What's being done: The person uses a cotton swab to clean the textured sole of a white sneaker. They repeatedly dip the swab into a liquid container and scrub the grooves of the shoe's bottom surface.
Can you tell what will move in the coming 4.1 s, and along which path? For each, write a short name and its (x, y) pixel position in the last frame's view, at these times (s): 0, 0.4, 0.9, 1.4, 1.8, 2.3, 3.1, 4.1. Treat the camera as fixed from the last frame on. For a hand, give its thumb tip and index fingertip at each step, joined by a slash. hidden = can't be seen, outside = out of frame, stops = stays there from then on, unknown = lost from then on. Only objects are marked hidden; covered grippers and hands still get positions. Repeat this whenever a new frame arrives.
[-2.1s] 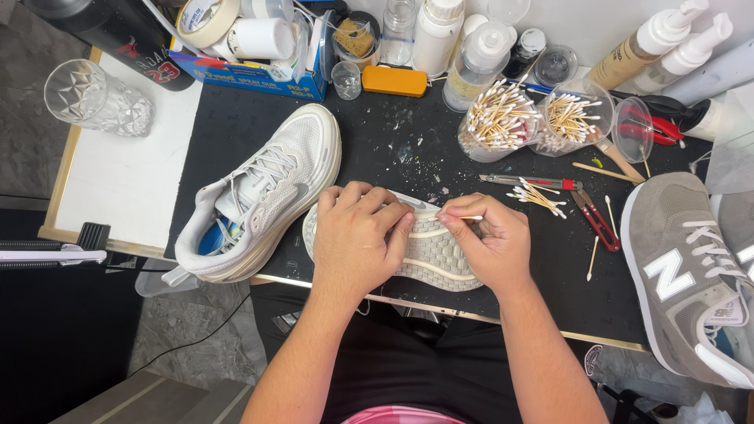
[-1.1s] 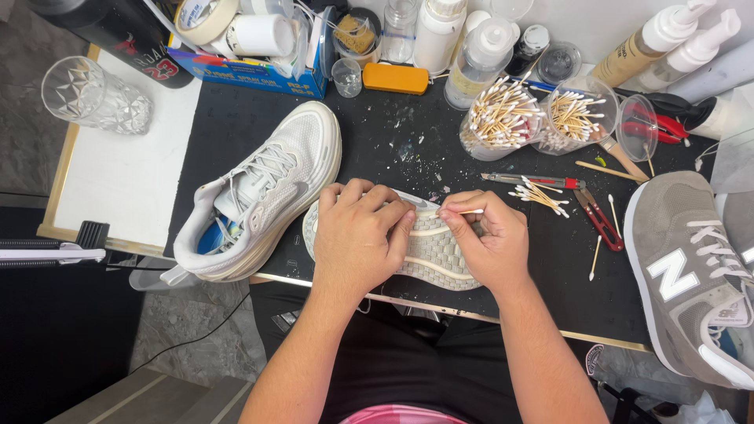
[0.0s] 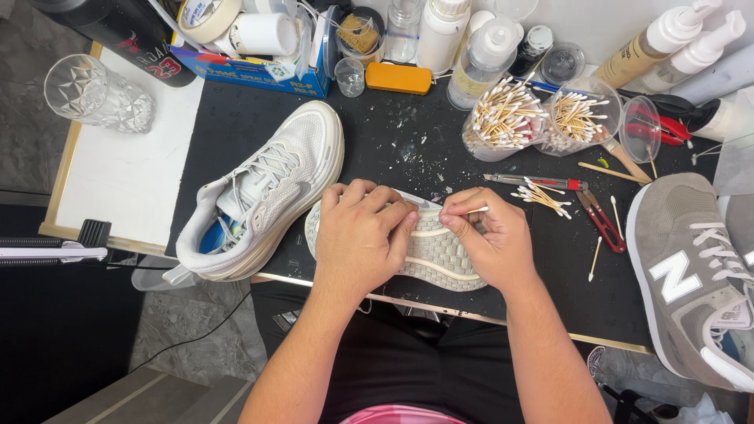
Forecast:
wooden cotton swab: (465, 212) (467, 212) (450, 221) (441, 220) (446, 214) (460, 213) (449, 210) (447, 209)
right hand: (442, 216)/(450, 214) (448, 218)/(452, 213) (432, 222)/(439, 220) (434, 217)/(436, 213) (434, 214)/(439, 212) (441, 216)/(444, 210) (432, 213)/(437, 209) (430, 215)/(434, 210)

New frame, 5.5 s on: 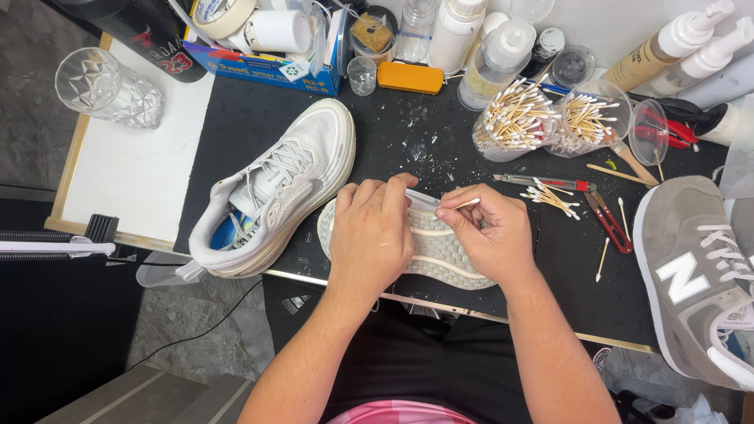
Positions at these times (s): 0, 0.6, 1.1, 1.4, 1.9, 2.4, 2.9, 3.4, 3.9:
wooden cotton swab: (459, 206) (452, 209) (459, 211) (454, 211) (457, 211) (488, 197) (515, 205) stops
small clear plastic bag: (300, 60) (300, 60) (300, 60) (300, 60) (300, 60) (300, 60) (490, 176) (319, 58) (319, 67)
left hand: (402, 204)/(413, 181) (401, 210)/(412, 180) (400, 211)/(411, 181) (399, 210)/(412, 182) (400, 211)/(411, 181) (434, 192)/(425, 170) (476, 193)/(461, 167) (290, 34)/(293, 18) (300, 96)/(292, 61)
right hand: (440, 212)/(445, 208) (433, 212)/(439, 207) (438, 212)/(443, 208) (435, 213)/(439, 208) (436, 213)/(440, 209) (469, 202)/(480, 200) (503, 207)/(513, 202) (496, 208)/(507, 203) (494, 207)/(507, 202)

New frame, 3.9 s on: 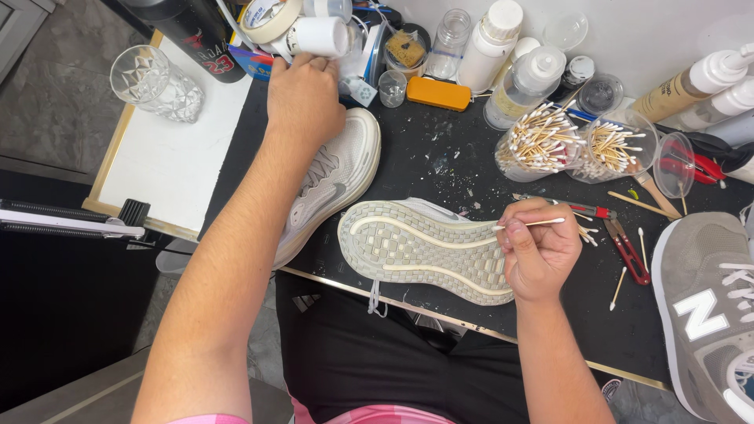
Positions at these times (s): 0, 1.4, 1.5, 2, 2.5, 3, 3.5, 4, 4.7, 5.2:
wooden cotton swab: (529, 224) (542, 204) (541, 203) (575, 144) hidden hidden hidden hidden hidden hidden
wooden cotton swab: hidden hidden hidden hidden hidden (584, 231) (609, 211) (590, 76) (580, 67) (532, 184)
left hand: (332, 102)/(328, 68) (421, 146)/(416, 108) (451, 211)/(454, 177) (459, 234)/(461, 215) (462, 232)/(464, 213) (462, 233)/(464, 215) (461, 234)/(462, 218) (463, 236)/(463, 219) (458, 232)/(459, 217) (445, 231)/(456, 211)
right hand: (513, 224)/(526, 220) (531, 202)/(539, 194) (529, 200)/(544, 190) (550, 140)/(565, 137) (582, 168)/(592, 158) (587, 241)/(592, 231) (608, 216)/(618, 215) (589, 73)/(611, 82) (591, 61)/(607, 71) (536, 182)/(553, 183)

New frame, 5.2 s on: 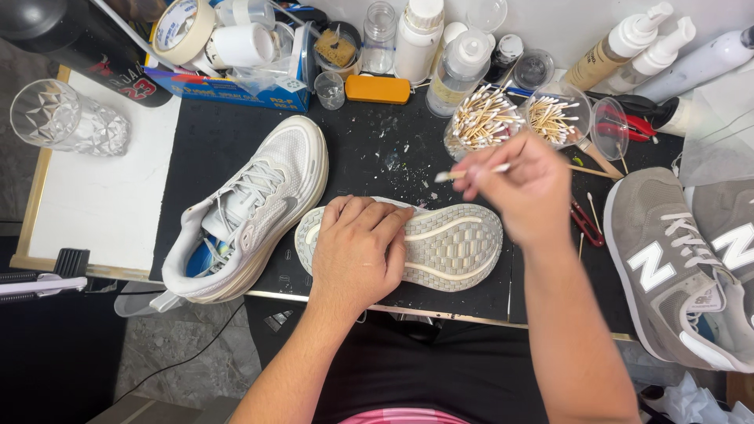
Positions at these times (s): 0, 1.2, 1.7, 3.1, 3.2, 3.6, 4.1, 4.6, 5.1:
wooden cotton swab: (474, 172) (434, 225) (427, 224) (436, 220) (435, 222) (435, 223) (437, 221) (431, 223) (427, 223)
left hand: (398, 231)/(406, 209) (393, 229)/(391, 219) (394, 228)/(392, 217) (394, 227)/(392, 218) (393, 227)/(393, 218) (395, 226)/(393, 219) (389, 225)/(393, 215) (383, 222)/(378, 219) (382, 223)/(376, 219)
right hand: (477, 169)/(492, 168) (425, 228)/(425, 218) (421, 227)/(420, 217) (427, 220)/(434, 216) (427, 223)/(433, 219) (426, 222)/(432, 219) (426, 220)/(435, 220) (422, 221)/(430, 217) (421, 222)/(426, 219)

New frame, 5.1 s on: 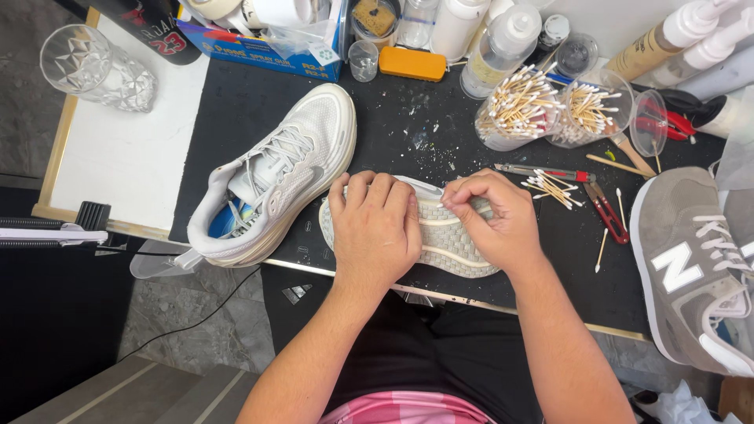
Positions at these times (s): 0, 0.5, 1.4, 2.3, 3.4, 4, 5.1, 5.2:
right hand: (450, 202)/(456, 200) (447, 204)/(453, 203) (438, 200)/(443, 200) (443, 208)/(448, 207) (460, 213)/(455, 215) (458, 209)/(449, 212) (455, 210)/(467, 204) (448, 212)/(462, 206)

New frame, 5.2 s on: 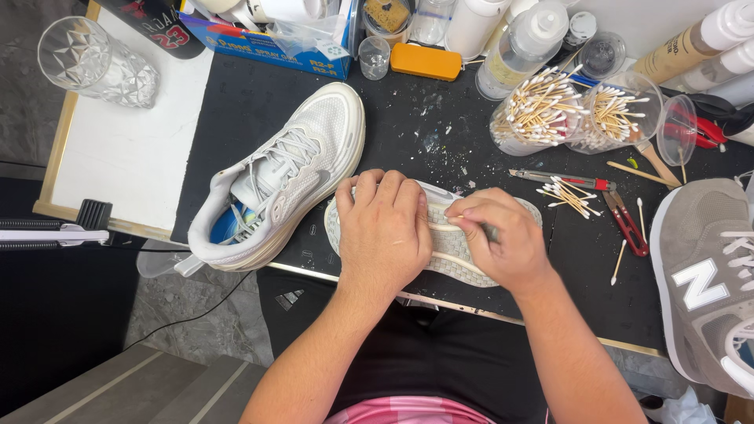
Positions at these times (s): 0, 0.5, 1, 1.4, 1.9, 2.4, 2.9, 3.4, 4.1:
white sneaker with grey textured sole: (431, 232) (433, 229) (433, 230) (433, 232) (438, 236) (430, 239) (434, 222) (435, 228) (413, 230)
wooden cotton swab: (464, 216) (474, 214) (556, 234) (538, 229) (530, 220) (566, 203) (609, 24) (590, 4) (434, 200)
left hand: (421, 198)/(414, 194) (421, 199)/(414, 195) (420, 205)/(415, 192) (423, 227)/(417, 210) (402, 254)/(378, 207) (402, 240)/(368, 217) (389, 236)/(376, 220) (368, 207)/(381, 208) (375, 177)/(381, 201)
right hand: (456, 215)/(471, 210) (464, 217)/(477, 201) (538, 236)/(564, 221) (520, 228)/(526, 223) (516, 221)/(517, 214) (554, 203)/(558, 193) (600, 20)/(598, 17) outside (424, 202)/(422, 201)

